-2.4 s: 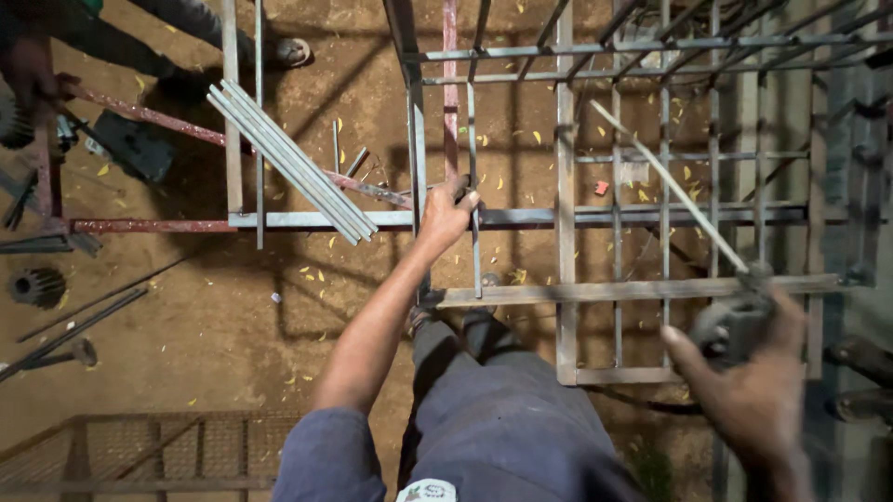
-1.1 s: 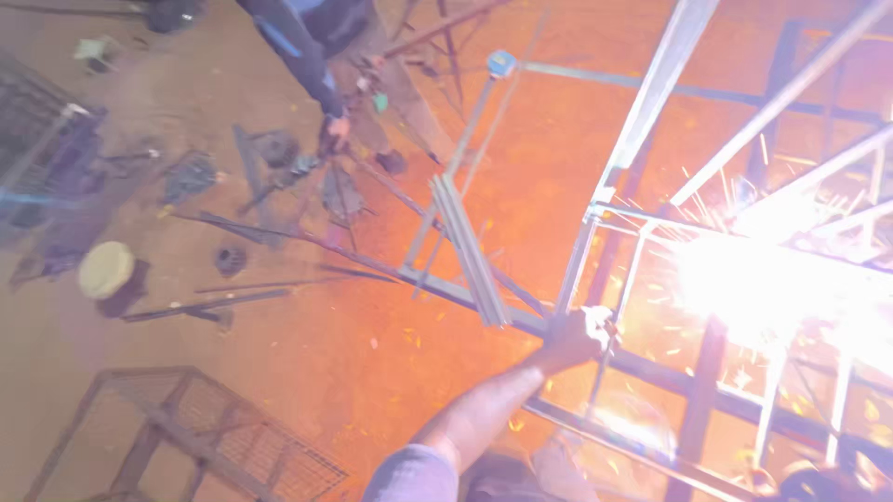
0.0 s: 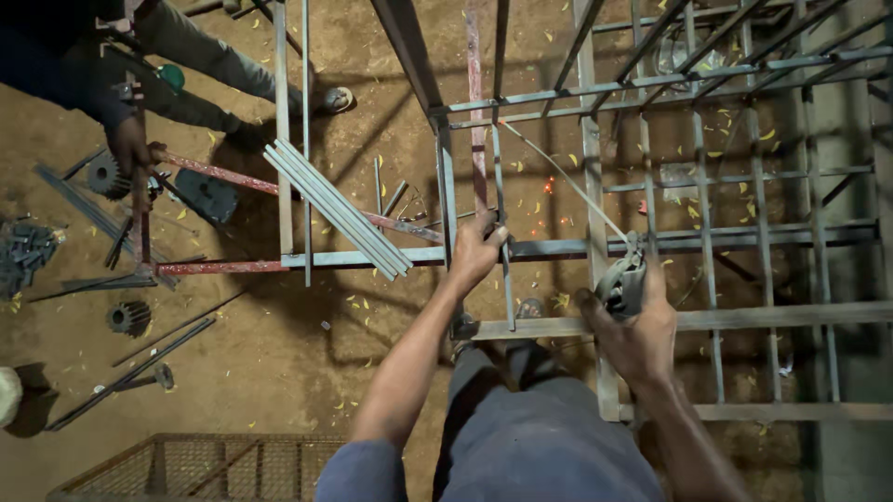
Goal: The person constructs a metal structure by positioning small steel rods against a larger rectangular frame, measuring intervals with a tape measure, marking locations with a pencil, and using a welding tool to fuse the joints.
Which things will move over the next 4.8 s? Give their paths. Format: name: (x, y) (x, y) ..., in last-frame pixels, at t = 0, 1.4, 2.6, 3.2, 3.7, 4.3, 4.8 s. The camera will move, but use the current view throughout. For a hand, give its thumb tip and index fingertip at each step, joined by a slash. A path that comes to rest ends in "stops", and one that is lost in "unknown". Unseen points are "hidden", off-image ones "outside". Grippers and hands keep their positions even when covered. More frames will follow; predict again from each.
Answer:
welding electrode holder with electrode: (624, 283) (644, 270) (640, 270) (637, 266) (652, 276) (675, 298) (801, 429)
left hand: (503, 231)/(503, 223) (500, 230)/(498, 217) (496, 231)/(494, 216) (494, 222)/(495, 206) (494, 228)/(494, 221) stops
right hand: (584, 294)/(636, 254) (624, 274)/(638, 243) (614, 274)/(637, 240) (611, 274)/(629, 236) (622, 282)/(646, 255) (643, 303)/(676, 271) (755, 434)/(775, 435)

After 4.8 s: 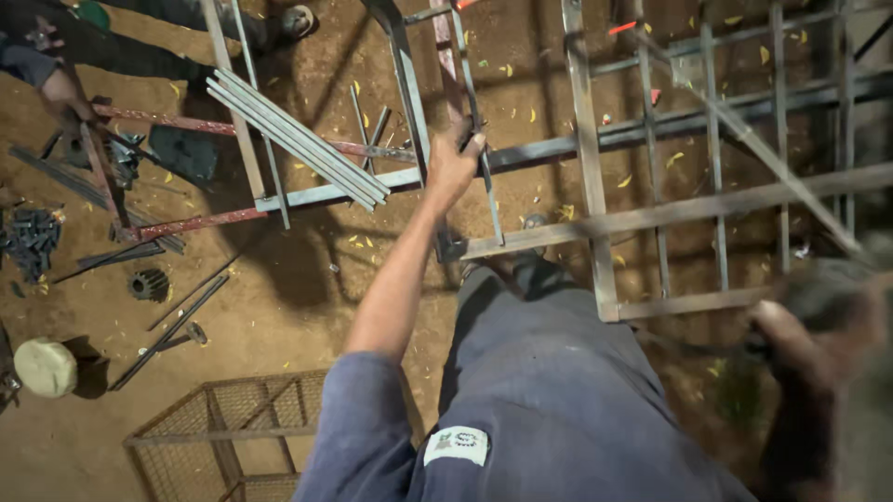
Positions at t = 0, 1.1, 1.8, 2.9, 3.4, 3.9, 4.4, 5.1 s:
welding electrode holder with electrode: (823, 296) (820, 304) (809, 293) (812, 288) (808, 284) (788, 285) (803, 282) (841, 295)
short steel rod: (479, 128) (505, 120) (505, 120) (505, 120) (499, 112) (505, 111) (487, 106) (482, 110)
left hand: (479, 138)/(480, 127) (523, 162)/(453, 88) (517, 157)/(484, 115) (496, 132)/(466, 122) (516, 168)/(507, 158) (526, 163)/(523, 166) (505, 166)/(502, 169) (496, 171)/(495, 171)
right hand: (771, 308)/(794, 305) (802, 269)/outside (782, 258)/(864, 305) (796, 259)/(873, 294) (785, 255)/(862, 290) (760, 262)/(839, 303) (781, 251)/(835, 305) (802, 273)/(891, 310)

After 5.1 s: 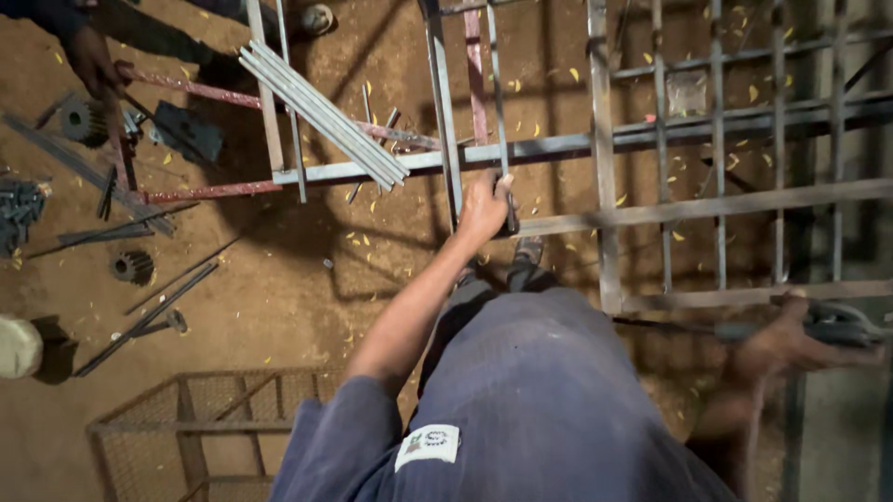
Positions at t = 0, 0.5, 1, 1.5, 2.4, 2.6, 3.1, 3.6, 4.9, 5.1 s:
welding electrode holder with electrode: (834, 326) (790, 286) (647, 165) (635, 145) (633, 142) (632, 139) (631, 140) (629, 142) (653, 146) (679, 156)
right hand: (797, 303)/(882, 345) (734, 287)/(797, 264) (628, 168)/(648, 143) (615, 146)/(620, 142) (617, 141)/(624, 116) (613, 142)/(621, 122) (605, 150)/(625, 116) (602, 151)/(623, 118) (625, 152)/(646, 125) (648, 168)/(672, 133)

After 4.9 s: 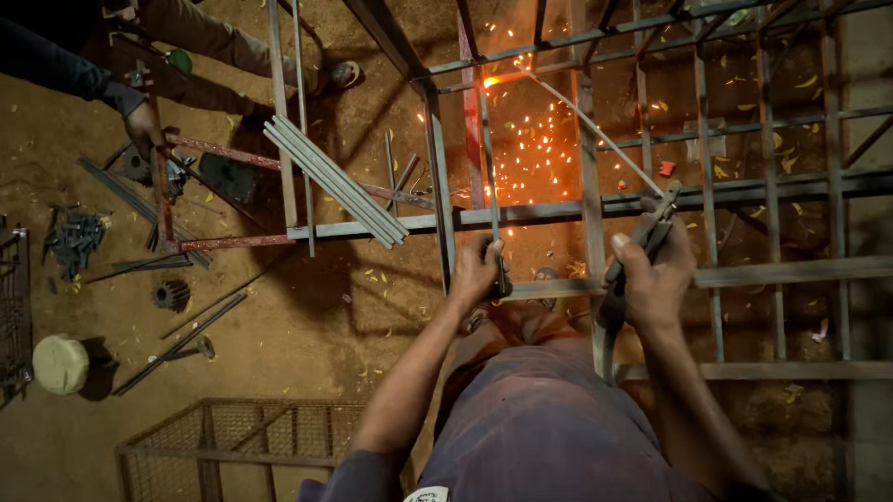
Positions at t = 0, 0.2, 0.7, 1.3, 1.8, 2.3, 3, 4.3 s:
welding electrode holder with electrode: (647, 237) (671, 249) (840, 401) (830, 412) (815, 392) (802, 395) (808, 384) outside
short steel rod: (493, 190) (493, 191) (500, 186) (504, 201) (506, 191) (508, 189) (512, 187) (528, 175)
left hand: (500, 242)/(501, 247) (501, 244)/(500, 252) (506, 244)/(505, 247) (510, 244)/(509, 243) (513, 240)/(512, 243) (514, 240)/(514, 241) (512, 235)/(511, 227) (392, 337)/(390, 343)
right hand: (621, 241)/(641, 216) (643, 258)/(665, 225) (777, 416)/(822, 396) (799, 386)/(872, 430) (795, 358)/(871, 428) (780, 360)/(846, 413) (776, 358)/(861, 395) (878, 405)/outside

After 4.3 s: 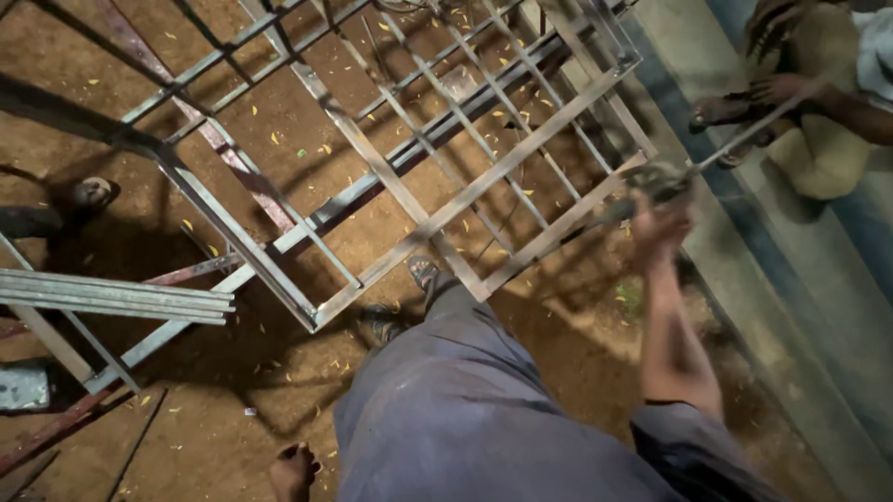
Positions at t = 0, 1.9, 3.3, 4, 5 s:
blue tape measure: hidden hidden outside (175, 297) (415, 215)
left hand: (309, 432)/(313, 438) outside outside (156, 270)/(182, 258) (257, 336)/(284, 327)

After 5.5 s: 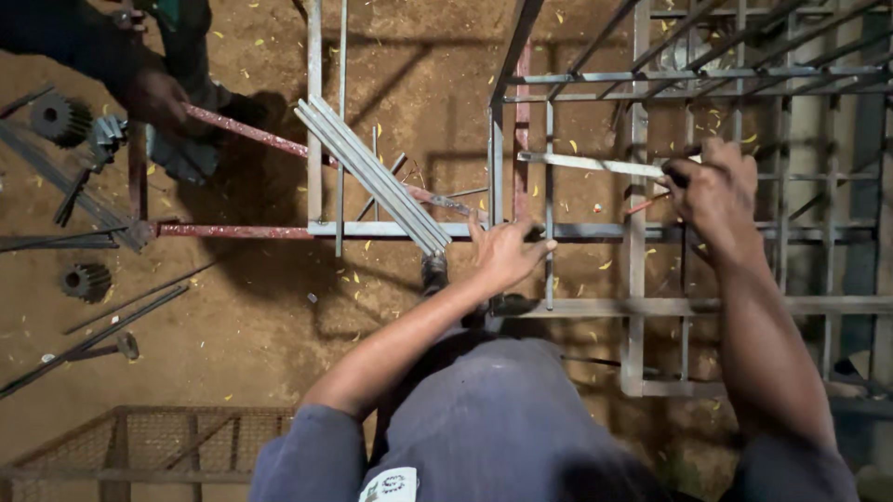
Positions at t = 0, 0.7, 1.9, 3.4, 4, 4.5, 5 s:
blue tape measure: (684, 174) (663, 120) (643, 124) (651, 283) (653, 285) (651, 284) (684, 297)
left hand: (554, 247)/(531, 222) (556, 214)/(538, 205) (553, 213)/(539, 212) (571, 226)/(547, 211) (572, 224)/(548, 218) (575, 225)/(550, 211) (570, 218)/(546, 204)
right hand: (664, 184)/(669, 173) (652, 138)/(647, 127) (634, 140)/(629, 128) (636, 298)/(637, 289) (637, 300)/(636, 288) (639, 298)/(635, 287) (670, 303)/(673, 282)

